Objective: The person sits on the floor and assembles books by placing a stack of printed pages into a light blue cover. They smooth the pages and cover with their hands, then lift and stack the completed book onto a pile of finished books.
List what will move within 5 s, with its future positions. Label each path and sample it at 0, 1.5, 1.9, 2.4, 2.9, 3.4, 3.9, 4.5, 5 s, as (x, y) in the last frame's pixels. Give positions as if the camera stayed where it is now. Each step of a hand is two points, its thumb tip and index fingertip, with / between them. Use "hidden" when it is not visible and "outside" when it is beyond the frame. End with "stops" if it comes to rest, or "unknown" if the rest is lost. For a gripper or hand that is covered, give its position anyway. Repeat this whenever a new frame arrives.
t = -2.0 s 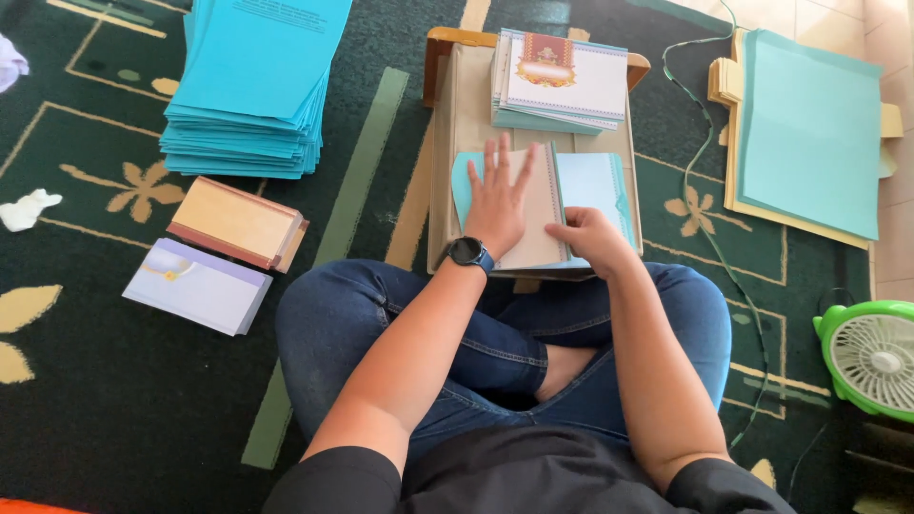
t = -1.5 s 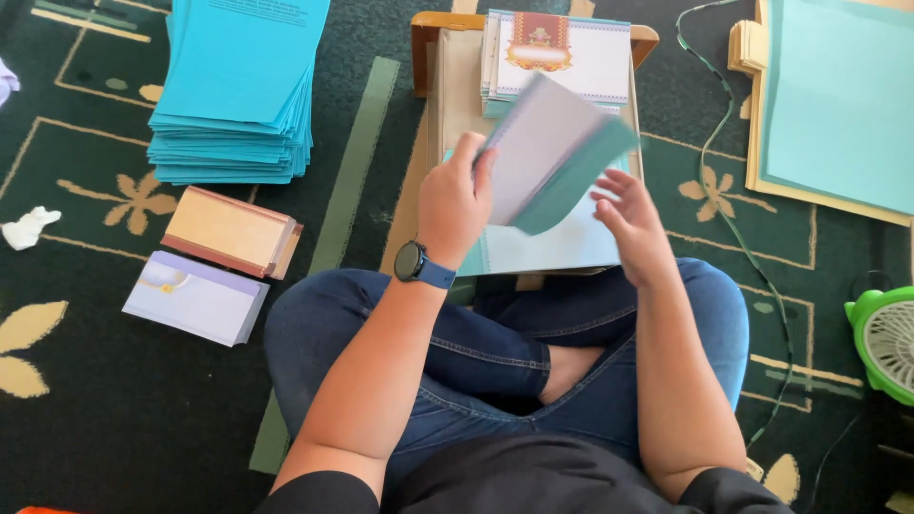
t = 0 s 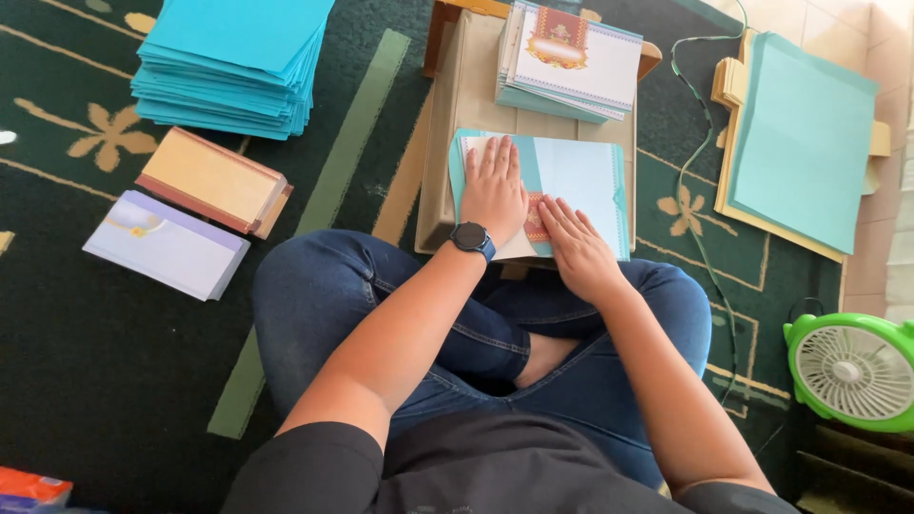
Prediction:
white and teal invitation card: (503, 197) (550, 194) (551, 178) (540, 174) (507, 184) (500, 189) (513, 194) (626, 143) (578, 50)
stack of unfolded light blue sheets: (564, 186) (564, 186) (564, 186) (564, 186) (564, 186) (564, 186) (564, 186) (564, 186) (547, 166)
left hand: (519, 183)/(516, 147) (522, 194)/(547, 175) (529, 189)/(543, 198) (552, 178)/(547, 184) (514, 178)/(514, 144) (504, 178)/(502, 141) (499, 233)/(500, 213) (545, 159)/(548, 140) (548, 205)/(556, 180)
right hand: (555, 243)/(538, 207) (570, 197)/(570, 164) (578, 187)/(574, 168) (579, 186)/(544, 199) (533, 204)/(517, 174) (525, 213)/(527, 176) (569, 216)/(539, 194) (624, 186)/(640, 162) (626, 82)/(645, 60)

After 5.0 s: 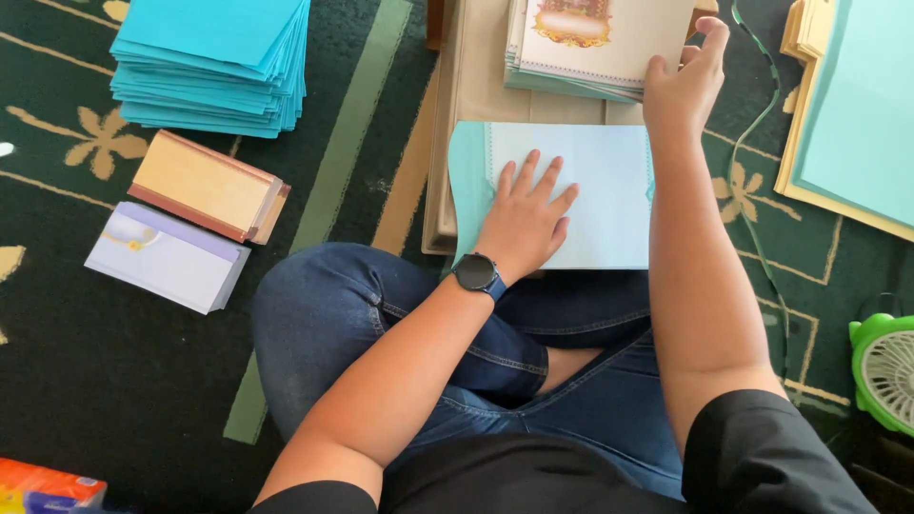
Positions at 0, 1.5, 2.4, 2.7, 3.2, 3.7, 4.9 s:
white and teal invitation card: hidden hidden hidden hidden hidden (580, 189) (535, 189)
stack of unfolded light blue sheets: (557, 196) (553, 201) (598, 183) (597, 179) (600, 174) (570, 193) (623, 188)
left hand: (566, 219)/(576, 188) (559, 277)/(579, 257) (538, 171)/(516, 147) (547, 176)/(514, 148) (529, 167)/(509, 156) (588, 221)/(600, 183) (555, 198)/(563, 163)
right hand: (669, 60)/(695, 31) (660, 212)/(657, 201) (674, 233)/(704, 205) (649, 237)/(678, 211) (687, 212)/(701, 196) (652, 209)/(664, 186) (576, 250)/(574, 209)

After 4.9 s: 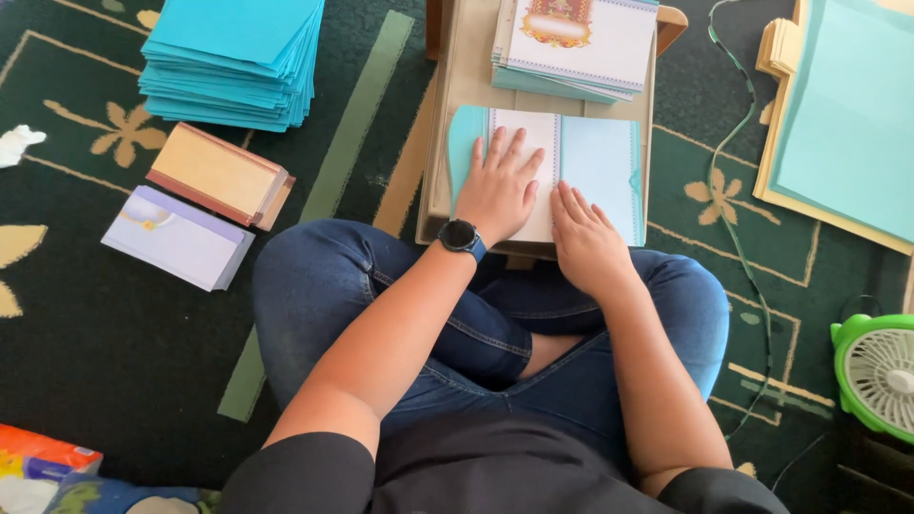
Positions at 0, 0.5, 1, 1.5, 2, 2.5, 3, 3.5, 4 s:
white and teal invitation card: (517, 174) (520, 179) (518, 176) (519, 176) (519, 168) (538, 137) (526, 174) stops
left hand: (536, 183)/(544, 152) (525, 179)/(526, 144) (521, 179)/(526, 145) (515, 175)/(527, 145) (522, 178)/(564, 152) (500, 130)/(484, 119) (533, 178)/(536, 146) (549, 197)/(548, 160) (541, 196)/(540, 154)
right hand: (554, 230)/(553, 194) (543, 203)/(551, 163) (535, 160)/(551, 124) (564, 227)/(586, 198) (559, 206)/(561, 206) (574, 194)/(592, 163) (558, 200)/(551, 193) (559, 174)/(551, 134) (566, 236)/(558, 196)

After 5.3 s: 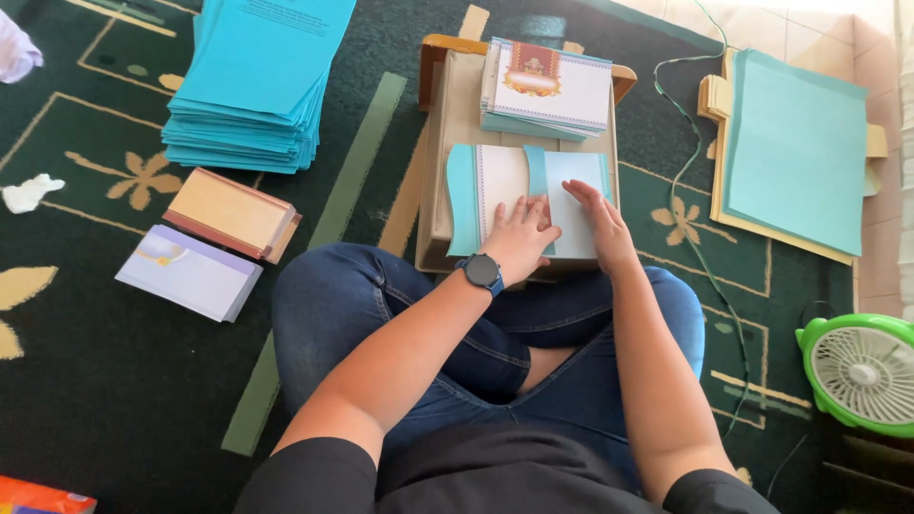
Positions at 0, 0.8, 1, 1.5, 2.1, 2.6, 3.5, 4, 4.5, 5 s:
white and teal invitation card: (514, 200) (507, 196) (508, 190) (572, 131) (551, 90) hidden hidden hidden hidden hidden
stack of folded invitation cards: (547, 93) (547, 93) (547, 93) (547, 93) (549, 95) (555, 105) (557, 173) (559, 171) (565, 178) (569, 181)
left hand: (549, 261)/(560, 230) (547, 248)/(547, 229) (547, 206)/(547, 203) (509, 121)/(496, 84) (509, 76)/(481, 58) (513, 88)/(500, 63) (522, 158)/(498, 135) (521, 157)/(501, 134) (543, 199)/(517, 130) (535, 194)/(516, 156)
right hand: (598, 194)/(570, 180) (611, 192)/(571, 185) (587, 201)/(584, 180) (619, 133)/(621, 138) (583, 99)/(615, 75) (593, 92)/(585, 86) (574, 215)/(601, 175) (619, 183)/(623, 154) (582, 207)/(617, 154) (594, 200)/(628, 169)

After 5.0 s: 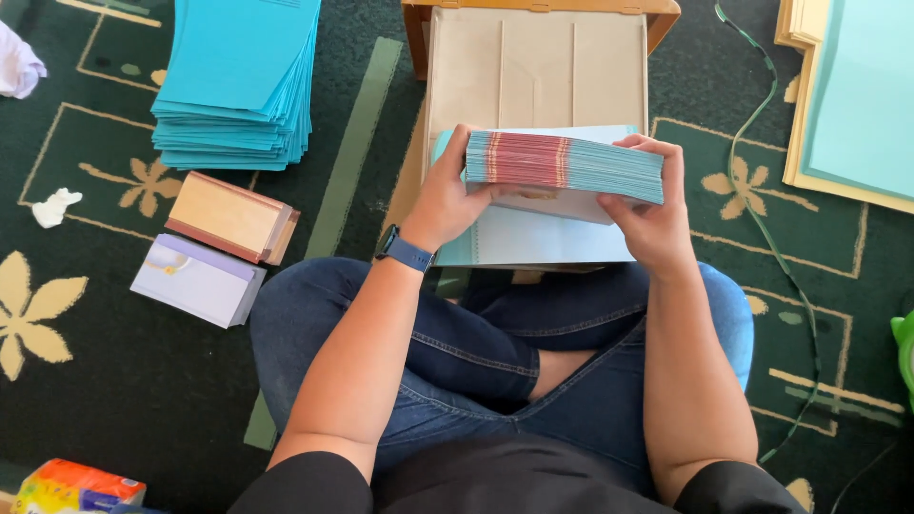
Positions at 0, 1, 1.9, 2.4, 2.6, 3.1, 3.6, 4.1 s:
stack of unfolded light blue sheets: (536, 236) (536, 236) (536, 236) (536, 236) (536, 236) (536, 236) (536, 236) (545, 189)
stack of folded invitation cards: (563, 171) (578, 145) (565, 172) (570, 188) (587, 187) (579, 170) (567, 128) (542, 30)
left hand: (519, 190)/(492, 146) (527, 158)/(439, 61) (569, 180)/(522, 117) (543, 204)/(538, 149) (542, 201)/(536, 146) (530, 183)/(518, 141) (503, 125)/(481, 102) (484, 159)/(484, 139)
right hand: (592, 196)/(638, 154) (591, 177)/(633, 134) (608, 198)/(615, 177) (609, 226)/(630, 172) (642, 227)/(647, 176) (614, 190)/(621, 171) (621, 123)/(621, 119) (582, 19)/(581, 24)

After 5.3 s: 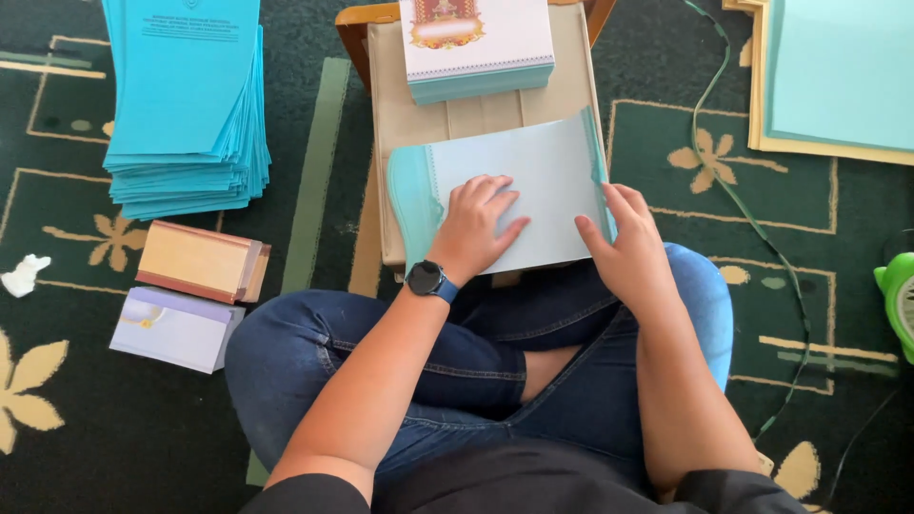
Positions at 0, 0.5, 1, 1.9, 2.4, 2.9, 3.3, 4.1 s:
white and teal invitation card: (500, 197) (482, 198) (474, 207) (472, 205) (475, 203) (477, 210) (477, 208) (458, 198)
stack of unfolded light blue sheets: (500, 200) (554, 177) (554, 177) (554, 177) (554, 177) (546, 192) stops
left hand: (527, 220)/(518, 196) (442, 169)/(441, 133) (483, 201)/(487, 165) (477, 190)/(472, 154) (472, 188)/(469, 150) (484, 269)/(524, 198) (490, 270)/(522, 193) (424, 159)/(420, 166)
right hand: (579, 217)/(605, 185) (531, 251)/(520, 218) (491, 211)/(493, 171) (500, 231)/(506, 187) (492, 229)/(514, 178) (600, 169)/(590, 154) (602, 181)/(590, 157) (613, 171)/(576, 150)

